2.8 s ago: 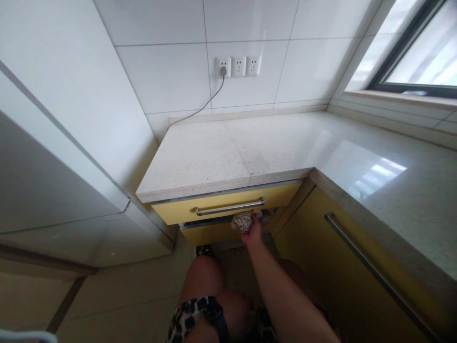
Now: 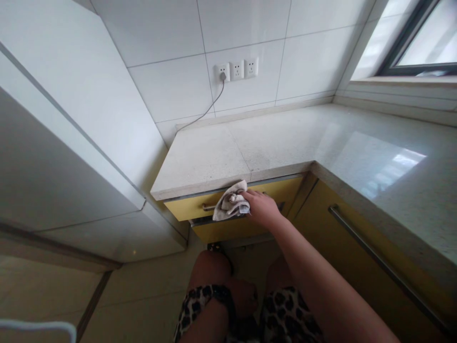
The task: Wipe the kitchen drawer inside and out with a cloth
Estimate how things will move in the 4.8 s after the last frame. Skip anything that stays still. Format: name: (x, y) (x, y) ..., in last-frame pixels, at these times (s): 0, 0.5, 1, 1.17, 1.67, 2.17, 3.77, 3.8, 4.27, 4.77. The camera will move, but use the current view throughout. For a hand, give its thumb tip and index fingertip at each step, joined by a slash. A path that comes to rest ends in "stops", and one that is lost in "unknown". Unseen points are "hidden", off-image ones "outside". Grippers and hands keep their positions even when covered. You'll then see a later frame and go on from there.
patterned cleaning cloth: (232, 202) (246, 199) (250, 206) (250, 208) (253, 209) (260, 206) (254, 255) (253, 258) (250, 277) (248, 288)
yellow drawer with metal handle: (236, 201) (237, 203) (238, 211) (238, 212) (239, 211) (235, 208) stops
right hand: (246, 207)/(241, 199) (258, 207)/(255, 199) (265, 218)/(260, 207) (265, 219)/(260, 208) (267, 221)/(261, 210) (268, 220)/(262, 209) (245, 281)/(230, 266) (247, 281)/(232, 265) (264, 314)/(253, 259) (256, 284)/(243, 266)

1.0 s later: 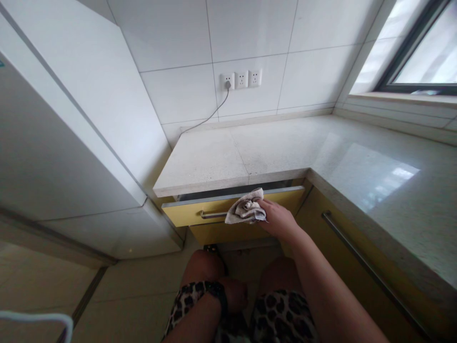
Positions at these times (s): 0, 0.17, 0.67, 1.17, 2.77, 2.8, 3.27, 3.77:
patterned cleaning cloth: (246, 208) (247, 209) (249, 210) (256, 208) (248, 255) (247, 257) (242, 276) (240, 286)
right hand: (259, 219)/(255, 209) (260, 221)/(256, 210) (262, 222)/(257, 211) (262, 221)/(258, 210) (238, 279)/(224, 264) (239, 279)/(226, 263) (254, 312)/(247, 259) (248, 282)/(236, 265)

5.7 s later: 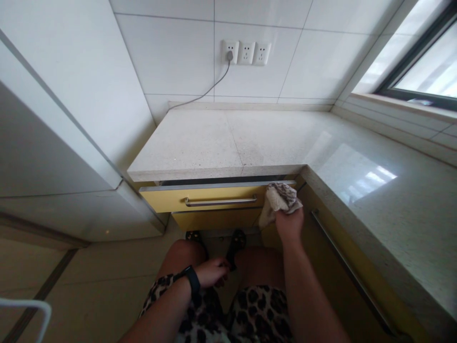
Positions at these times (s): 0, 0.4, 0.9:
patterned cleaning cloth: (281, 201) (286, 200) (265, 209)
right hand: (277, 203)/(286, 194) (279, 204)/(289, 197) (264, 212)/(270, 206)

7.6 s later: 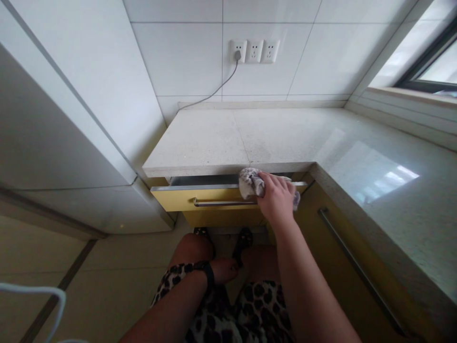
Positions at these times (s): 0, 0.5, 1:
patterned cleaning cloth: (253, 184) (177, 199) (198, 189)
right hand: (261, 190)/(258, 174) (176, 197)/(172, 194) (206, 191)/(202, 184)

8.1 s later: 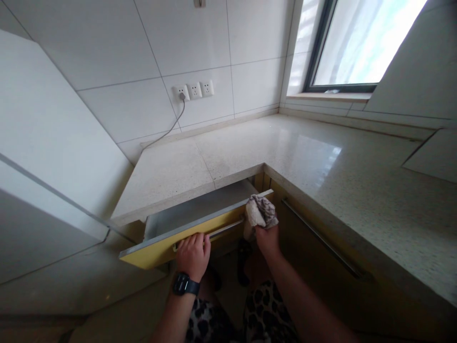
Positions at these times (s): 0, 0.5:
patterned cleaning cloth: (259, 214) (270, 225)
left hand: (207, 238)/(205, 244) (209, 247)/(208, 254)
right hand: (255, 220)/(261, 206) (266, 227)/(270, 215)

